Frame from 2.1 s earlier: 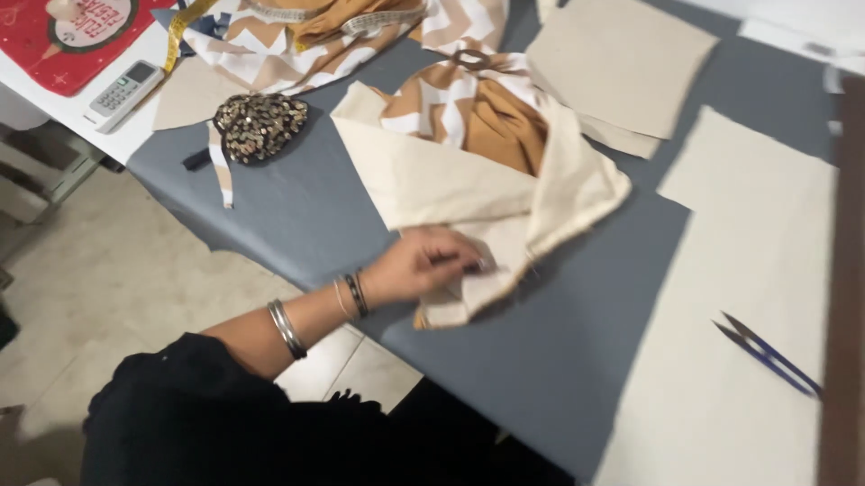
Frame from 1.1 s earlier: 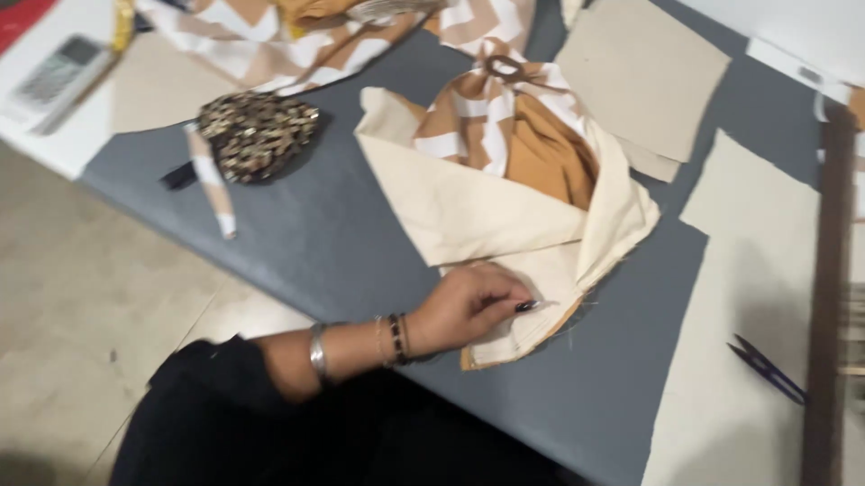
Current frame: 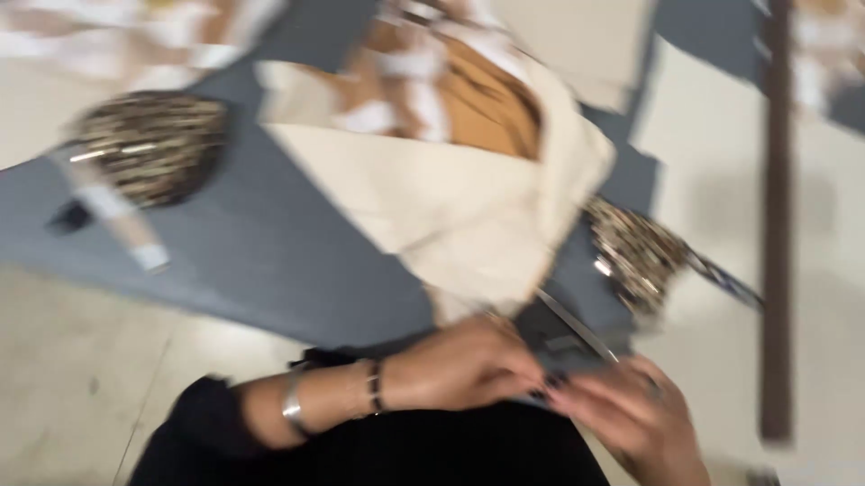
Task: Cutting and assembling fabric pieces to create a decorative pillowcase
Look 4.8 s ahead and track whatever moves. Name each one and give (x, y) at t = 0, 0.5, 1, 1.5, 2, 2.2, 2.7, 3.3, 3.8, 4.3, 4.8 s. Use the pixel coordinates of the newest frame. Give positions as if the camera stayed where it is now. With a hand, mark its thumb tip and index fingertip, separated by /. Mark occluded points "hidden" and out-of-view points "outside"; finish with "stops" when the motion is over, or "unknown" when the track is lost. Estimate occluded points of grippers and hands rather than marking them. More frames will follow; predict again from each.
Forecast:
cream, mustard and chevron sewn fabric piece: (453, 155) (453, 155) (453, 176) (456, 178) (450, 172) (452, 174) (452, 171) stops
small sewing pin: hidden (544, 350) (697, 272) (661, 261) (668, 269) (656, 263) (656, 254) (674, 264) (641, 250) (651, 252) (664, 253)
left hand: (544, 385)/(531, 395) (509, 356)/(526, 338) (454, 332)/(464, 329) (452, 326)/(461, 328) (451, 330)/(462, 329) (453, 331)/(464, 330) (449, 331)/(461, 330) (446, 339)/(458, 338) (448, 335)/(458, 334) (625, 321)/(648, 288) (629, 298)/(664, 247)
right hand: (571, 418)/(555, 394) (626, 333)/(656, 373) (720, 275)/(715, 277) (672, 261)/(667, 261) (683, 274)/(679, 268) (663, 267)/(664, 267) (665, 256)/(658, 253) (690, 270)/(685, 259) (651, 255)/(648, 243) (654, 259)/(655, 245) (662, 257)/(673, 249)

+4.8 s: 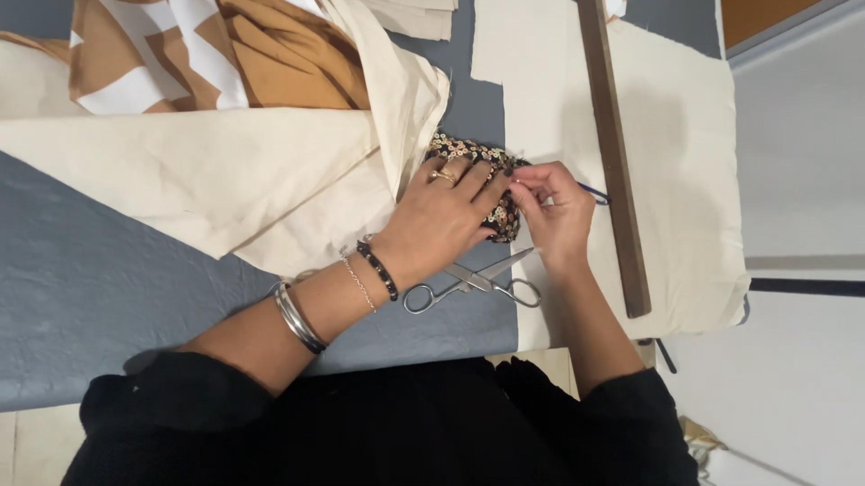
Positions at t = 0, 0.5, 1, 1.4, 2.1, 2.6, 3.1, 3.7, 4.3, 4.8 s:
cream, mustard and chevron sewn fabric piece: (257, 142) (257, 142) (257, 142) (257, 142) (257, 146) (217, 175) (126, 176) (205, 195) (211, 223) (211, 231)
silver scissors: (476, 279) (476, 279) (476, 279) (476, 279) (468, 288) (484, 298) (566, 305) (515, 349) outside (415, 483)
sequined heart-shaped pincushion: (484, 178) (482, 178) (506, 144) (511, 29) (503, 49) stops
left hand: (489, 232)/(505, 174) (484, 230)/(493, 182) (499, 215)/(508, 170) (510, 319)/(493, 335) (349, 289)/(356, 284) (88, 360)/(126, 330) (333, 238)/(317, 170) (265, 290)/(287, 260) (229, 335)/(217, 336) (227, 364)/(223, 372)
right hand: (510, 184)/(517, 174) (507, 194)/(514, 171) (512, 199)/(538, 106) (515, 84)/(572, 17) (531, 309)/(506, 269) (541, 306)/(524, 274) (563, 315)/(549, 310) (512, 367)/(511, 349) outside outside

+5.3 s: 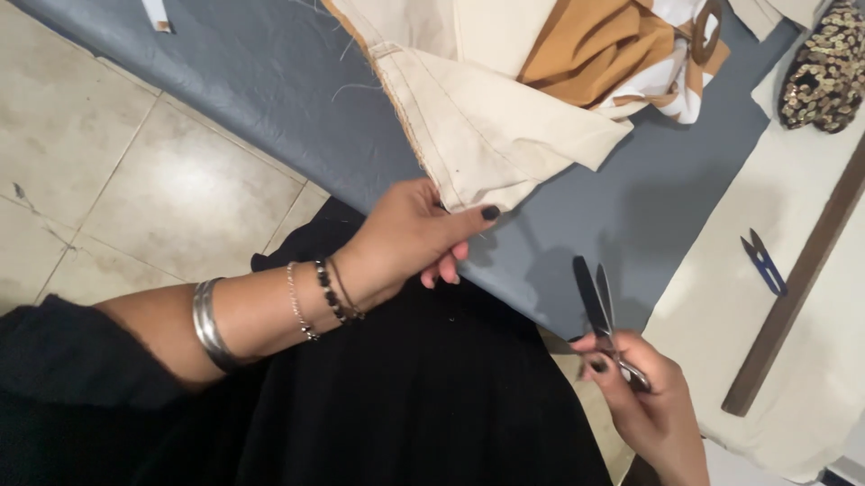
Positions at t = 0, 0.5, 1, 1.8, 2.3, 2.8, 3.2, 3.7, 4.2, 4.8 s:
cream, mustard and chevron sewn fabric piece: (520, 78) (522, 109) (525, 110) (509, 108) (509, 108) (509, 108) (509, 108) (501, 89) (491, 49) (491, 49)
silver scissors: (603, 335) (626, 311) (594, 346) (547, 297) (545, 314) (554, 326) (535, 309) (528, 299) (494, 293) (444, 234)
left hand: (495, 212)/(471, 222) (474, 265)/(470, 273) (499, 260)/(480, 279) (479, 270)/(474, 281) (458, 265)/(456, 261) (448, 266)/(434, 221) (452, 254)/(439, 261) (420, 276)/(404, 277) (424, 194)/(418, 187) (405, 189)/(413, 186)
right hand: (599, 358)/(578, 348) (597, 369)/(589, 355) (614, 420)/(614, 398) (570, 337)/(611, 333) (573, 366)/(608, 366) (585, 380)/(608, 389) (556, 353)/(583, 364) (551, 356)/(577, 359) (521, 344)/(546, 357) (468, 294)/(493, 308)

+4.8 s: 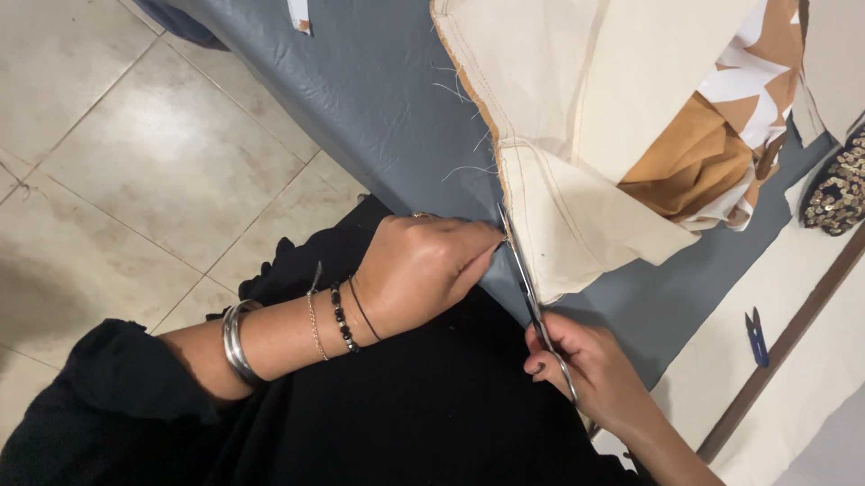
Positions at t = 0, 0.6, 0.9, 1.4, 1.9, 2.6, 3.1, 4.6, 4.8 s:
cream, mustard and chevron sewn fabric piece: (608, 142) (608, 142) (608, 142) (608, 142) (608, 142) (608, 142) (651, 182) (613, 196) (613, 196)
silver scissors: (532, 305) (534, 306) (533, 312) (541, 303) (530, 263) (602, 356) (652, 283) (537, 326) (539, 323)
left hand: (490, 247)/(496, 243) (490, 245)/(481, 256) (475, 260)/(462, 275) (496, 185)/(468, 179) (448, 188)/(481, 181) (342, 201)/(306, 206) (512, 185)/(509, 188) (473, 256)/(471, 275) (466, 257)/(468, 274)
right hand: (526, 351)/(542, 363) (527, 354)/(532, 368) (530, 367)/(542, 374) (539, 345)/(543, 354) (531, 306)/(533, 320) (559, 382)/(589, 359) (646, 317)/(665, 285) (544, 376)/(556, 386) (544, 378)/(557, 386)

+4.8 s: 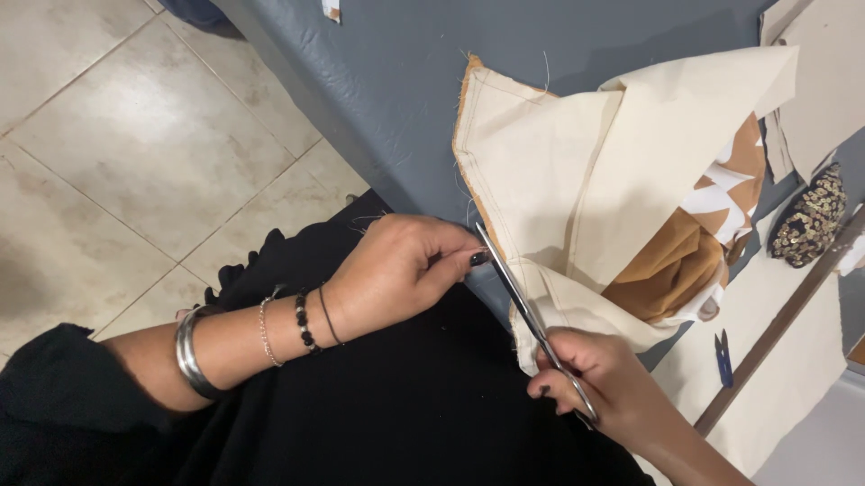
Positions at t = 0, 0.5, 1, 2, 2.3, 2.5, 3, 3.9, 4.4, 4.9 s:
cream, mustard and chevron sewn fabric piece: (612, 209) (612, 209) (612, 209) (612, 209) (612, 209) (612, 209) (686, 204) (705, 236) stops
silver scissors: (532, 327) (550, 334) (526, 297) (521, 303) (525, 315) (592, 351) (674, 312) (586, 431) (578, 400) (659, 427)
left hand: (473, 255)/(473, 272) (483, 222)/(467, 212) (459, 214)/(457, 218) (460, 223)/(448, 227) (450, 221)/(415, 234) (448, 176)/(427, 168) (555, 67)/(544, 64) (578, 312)/(576, 298) (585, 310)/(575, 311) (552, 257)/(573, 254)
right hand: (535, 380)/(548, 389) (573, 385)/(558, 399) (529, 334)/(528, 356) (526, 346)/(529, 366) (539, 376)/(539, 378) (584, 422)/(597, 397) (688, 356)/(691, 338) (595, 476)/(581, 485) (586, 439)/(574, 454) (625, 466)/(621, 458)

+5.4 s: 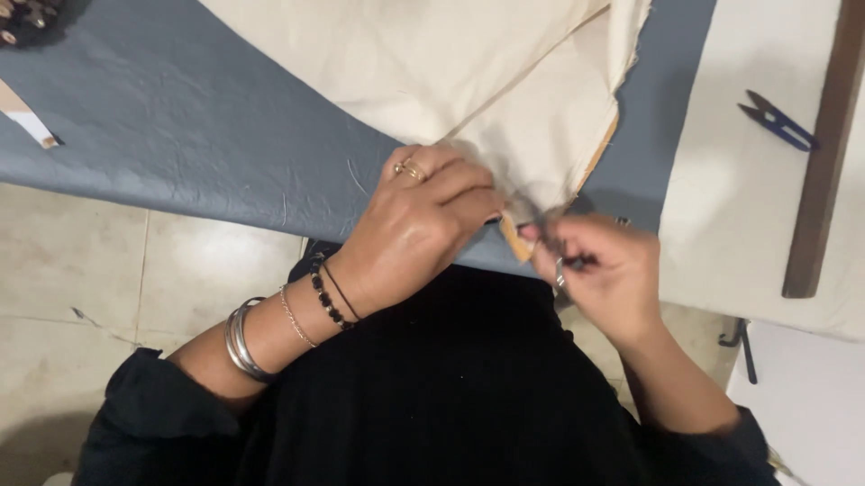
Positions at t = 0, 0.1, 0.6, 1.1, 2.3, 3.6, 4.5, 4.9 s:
cream, mustard and chevron sewn fabric piece: (466, 68) (469, 44) (467, 14) (464, 44) (429, 25) (492, 14) outside outside
silver scissors: (547, 243) (604, 184) (641, 132) (627, 205) (497, 301) outside hidden hidden
left hand: (494, 210)/(497, 201) (514, 215)/(514, 188) (515, 170)/(523, 169) (408, 203)/(422, 194) (372, 301)/(383, 311) outside unknown
right hand: (532, 247)/(563, 256) (551, 217)/(568, 227) (574, 180)/(576, 194) (587, 273)/(598, 262) (528, 361)/(566, 321) outside unknown

